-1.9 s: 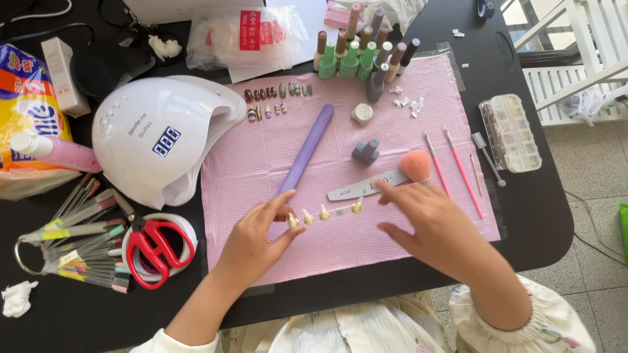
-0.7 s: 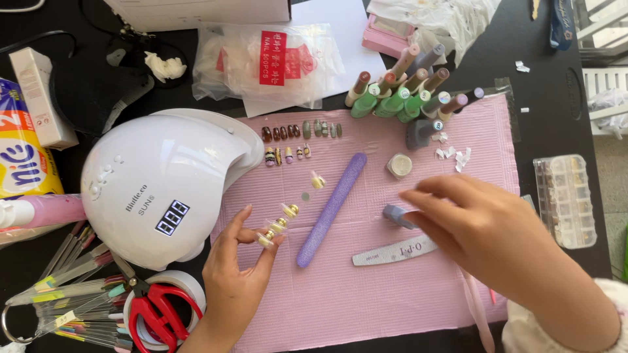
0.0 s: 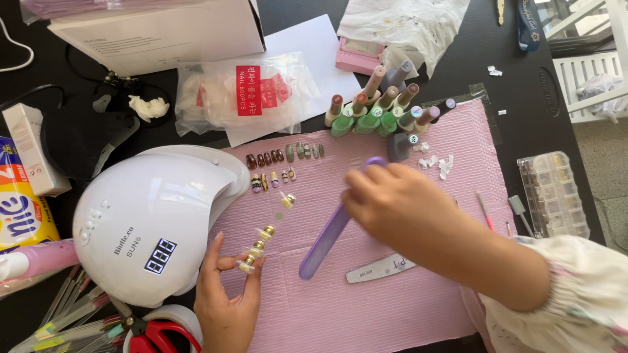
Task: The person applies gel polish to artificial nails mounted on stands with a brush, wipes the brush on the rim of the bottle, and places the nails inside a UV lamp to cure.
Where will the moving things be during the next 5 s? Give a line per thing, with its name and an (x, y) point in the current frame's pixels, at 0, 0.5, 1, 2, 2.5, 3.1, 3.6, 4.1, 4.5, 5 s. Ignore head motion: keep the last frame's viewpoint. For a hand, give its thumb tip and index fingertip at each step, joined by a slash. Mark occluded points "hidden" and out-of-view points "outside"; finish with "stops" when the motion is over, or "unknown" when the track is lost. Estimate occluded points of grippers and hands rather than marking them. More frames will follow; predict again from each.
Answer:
clear nail holder strip with gold stands: (268, 230) (337, 258) (343, 263) (335, 256) stops
purple nail buffer: (341, 218) (488, 134) (476, 141) (482, 149) stops
gold stand with artificial nail: (245, 266) (305, 273) (311, 270) (303, 264) stops
left hand: (262, 261)/(220, 238) (314, 277)/(300, 250) (316, 277)/(305, 247) (311, 268)/(298, 238) (310, 268)/(295, 235) (328, 307)/(369, 309) (290, 329)/(348, 295) outside/(333, 329) (247, 302)/(257, 264) (250, 284)/(252, 259)
right hand: (374, 204)/(358, 201) (489, 167)/(509, 172) (463, 195)/(494, 179) (431, 257)/(428, 212) (417, 284)/(404, 250) outside outside/(360, 261) (448, 247)/(512, 156) (463, 146)/(457, 101) (461, 107)/(440, 71)

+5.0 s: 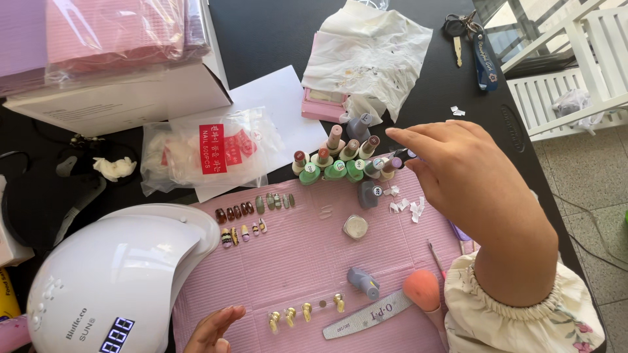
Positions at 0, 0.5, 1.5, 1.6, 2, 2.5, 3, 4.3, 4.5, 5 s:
round silver-gray polish bottle: (371, 171) (373, 171) (375, 180) (360, 198) (283, 301) (281, 337) (274, 327) (278, 319) (279, 318) (272, 320)
silver-gray polish brush cap: (377, 164) (383, 164) (389, 170) (381, 183) (289, 280) (304, 321) (290, 323) (330, 317) (323, 321) (287, 324)
left hand: (226, 340)/(229, 310) (220, 348)/(223, 319) (240, 351)/(239, 318) (251, 341)/(246, 312) (282, 313)/(288, 284) outside/(288, 311) (296, 337)/(248, 295) (297, 330)/(242, 305) stops
right hand: (416, 163)/(392, 130) (379, 173)/(383, 160) (379, 169)/(391, 161) (368, 195)/(391, 172) (282, 294)/(297, 277) outside/(287, 306) (305, 336)/(291, 323) (354, 332)/(327, 328) (343, 331)/(317, 335) outside/(275, 298)

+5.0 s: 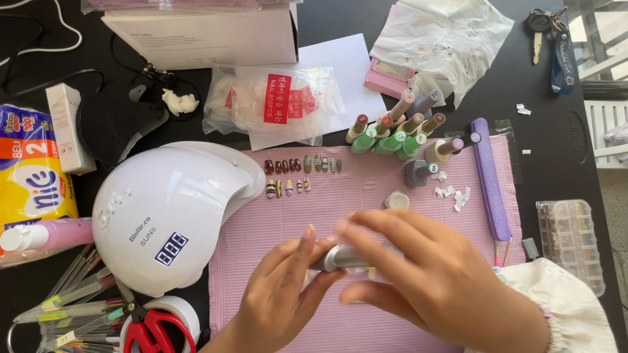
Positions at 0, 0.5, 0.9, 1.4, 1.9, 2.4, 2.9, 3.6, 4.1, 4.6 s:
round silver-gray polish bottle: (322, 260) (326, 264) (329, 266) (408, 172) (398, 168) stops
silver-gray polish brush cap: (349, 258) (353, 259) (364, 264) (428, 169) (409, 163) stops
blue-gray gel polish bottle: (415, 175) (415, 175) (415, 175) (415, 175) (415, 175) (418, 186) (357, 206) (328, 255) (331, 295) (317, 349)
blue-gray polish brush cap: (429, 170) (429, 170) (429, 170) (429, 170) (429, 170) (445, 178) (379, 206) (356, 256) (357, 302) (360, 292)
left hand: (343, 272)/(308, 234) (341, 275)/(315, 244) (347, 277)/(321, 245) (303, 270)/(258, 208) (302, 263)/(286, 223) (302, 256)/(297, 228) (303, 238)/(297, 212) (330, 259)/(326, 244) (338, 308)/(338, 280) outside
right hand: (342, 297)/(343, 231) (351, 276)/(355, 245) (345, 281)/(366, 249) (433, 176)/(424, 171) (439, 184)/(432, 163) (441, 185)/(476, 197) (365, 209)/(402, 217) (338, 276)/(364, 253) (343, 319)/(347, 290) outside/(363, 350)

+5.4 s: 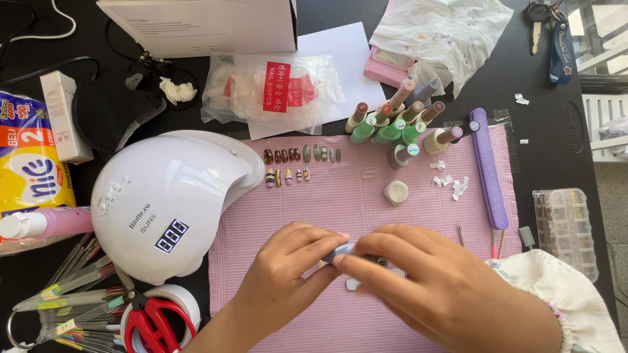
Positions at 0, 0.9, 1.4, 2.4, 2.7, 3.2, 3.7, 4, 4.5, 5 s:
blue-gray gel polish bottle: (338, 253) (347, 265) (345, 261) (344, 258) (344, 258) (345, 257) (345, 257) (346, 256) (345, 256) (330, 246)
blue-gray polish brush cap: (369, 258) (381, 260) (389, 258) (392, 264) (406, 261) (410, 261) (412, 262) (396, 261) (398, 262) (458, 218)
left hand: (344, 259)/(346, 240) (359, 279)/(359, 251) (355, 276)/(354, 249) (353, 270)/(350, 244) (351, 269)/(349, 244) (350, 267)/(349, 242) (350, 267)/(347, 242) (352, 267)/(350, 242) (350, 266)/(348, 241) (338, 259)/(328, 217)
right hand: (363, 283)/(345, 260) (393, 278)/(364, 262) (382, 275)/(372, 251) (384, 275)/(375, 254) (398, 274)/(391, 250) (402, 273)/(394, 251) (404, 273)/(397, 252) (388, 273)/(382, 250) (391, 275)/(383, 251) (456, 226)/(447, 204)

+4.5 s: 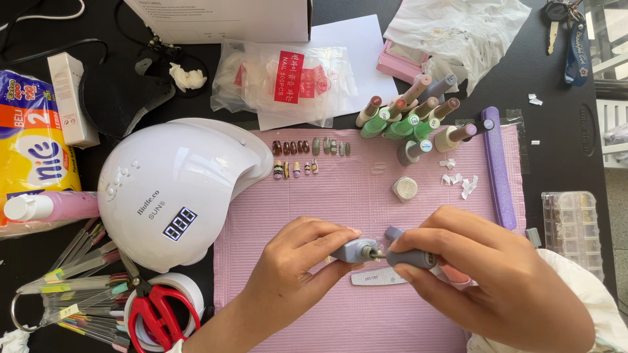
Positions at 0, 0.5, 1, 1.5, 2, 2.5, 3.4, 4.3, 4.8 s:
blue-gray gel polish bottle: (353, 250) (339, 240) (277, 254) (275, 250) stops
blue-gray polish brush cap: (411, 258) (474, 215) (427, 201) (382, 239) (358, 244) (328, 251) (333, 242) (343, 284) (343, 288)
gold stand with artificial nail: hidden (309, 254) (309, 254) (309, 254) (309, 254) (309, 254) (310, 268) (309, 299) (304, 304)
left hand: (359, 260)/(359, 235) (348, 253)/(340, 210) (279, 268)/(272, 247) (277, 264)/(272, 242) (310, 299)/(303, 287) (312, 274)/(306, 249) (309, 273)/(310, 263) (309, 294)/(310, 285) (306, 298)/(306, 292)
right hand: (404, 270)/(397, 246) (472, 224)/(463, 201) (425, 204)/(411, 193) (379, 241)/(370, 234) (352, 248)/(348, 241) (319, 258)/(318, 253) (329, 242)/(327, 246) (336, 290)/(333, 282) (336, 296)/(335, 284)

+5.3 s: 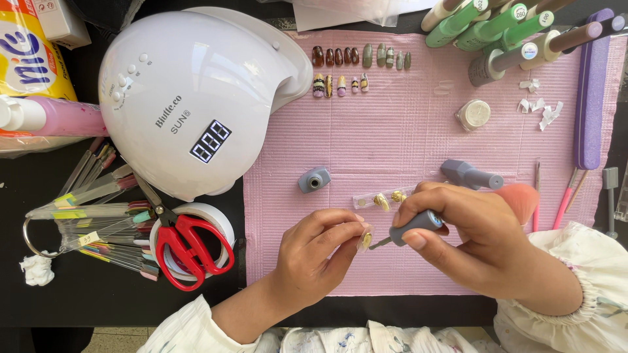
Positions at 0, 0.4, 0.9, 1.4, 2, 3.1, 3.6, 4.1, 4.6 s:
blue-gray polish brush cap: (415, 227) (422, 217) (407, 233) (422, 227) (420, 225) (409, 240) (413, 245) (428, 222) (411, 232)
right hand: (411, 236)/(404, 222) (416, 225)/(409, 209) (395, 245)/(391, 231) (411, 236)/(408, 227) (410, 232)/(409, 219) (392, 249)/(393, 233) (399, 256)/(399, 241) (413, 230)/(417, 216) (400, 241)/(399, 226)

